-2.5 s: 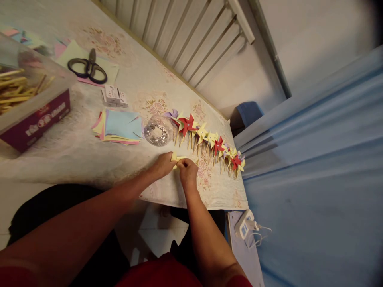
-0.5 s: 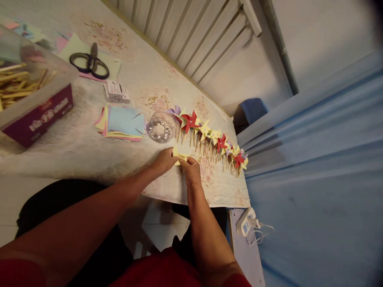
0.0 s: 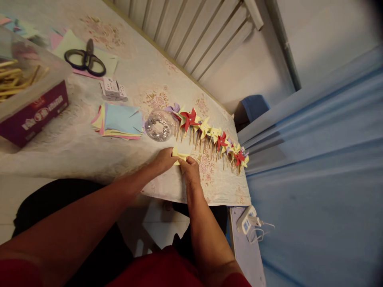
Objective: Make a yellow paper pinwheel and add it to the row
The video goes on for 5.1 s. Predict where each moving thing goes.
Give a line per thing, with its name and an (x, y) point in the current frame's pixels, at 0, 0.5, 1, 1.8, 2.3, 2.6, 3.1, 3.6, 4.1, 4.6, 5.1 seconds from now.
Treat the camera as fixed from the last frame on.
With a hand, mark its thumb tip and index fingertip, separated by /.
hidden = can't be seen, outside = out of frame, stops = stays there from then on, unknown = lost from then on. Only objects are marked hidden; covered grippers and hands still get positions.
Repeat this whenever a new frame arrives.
yellow paper pinwheel: (178, 156) (179, 157) (179, 158) (181, 154) (169, 160) (160, 164) (151, 174) (150, 176) (151, 177) (155, 172) (162, 167)
left hand: (177, 158)/(180, 155) (177, 159)/(180, 155) (180, 161)/(183, 159) (180, 155)/(180, 153) (171, 162)/(169, 159) (163, 168)/(161, 161) (155, 177)/(152, 168) (154, 180)/(151, 172) (153, 182)/(151, 173) (155, 176)/(155, 170) (159, 172)/(163, 165)

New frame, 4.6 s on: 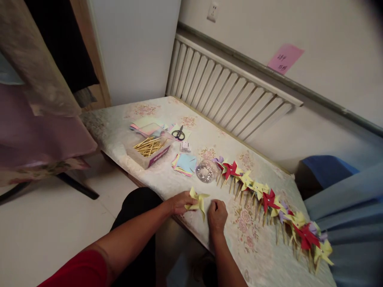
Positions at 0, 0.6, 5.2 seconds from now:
right hand: (215, 202)/(211, 204) (214, 203)/(212, 205) (167, 136)/(172, 138)

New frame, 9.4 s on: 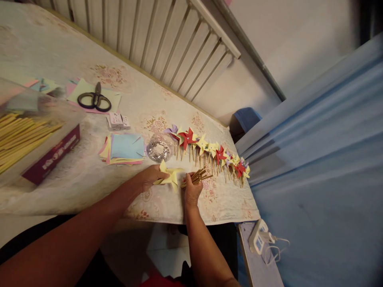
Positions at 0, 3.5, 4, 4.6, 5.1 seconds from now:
yellow paper pinwheel: (171, 176) hidden hidden (172, 174) (177, 172)
bundle of wooden sticks: (196, 177) (79, 160) stops
single wooden stick: hidden hidden hidden (170, 198) (197, 195)
right hand: (188, 173)/(188, 176) (66, 208)/(64, 209) (28, 222)/(29, 223) (169, 197)/(169, 199) (196, 181)/(195, 176)

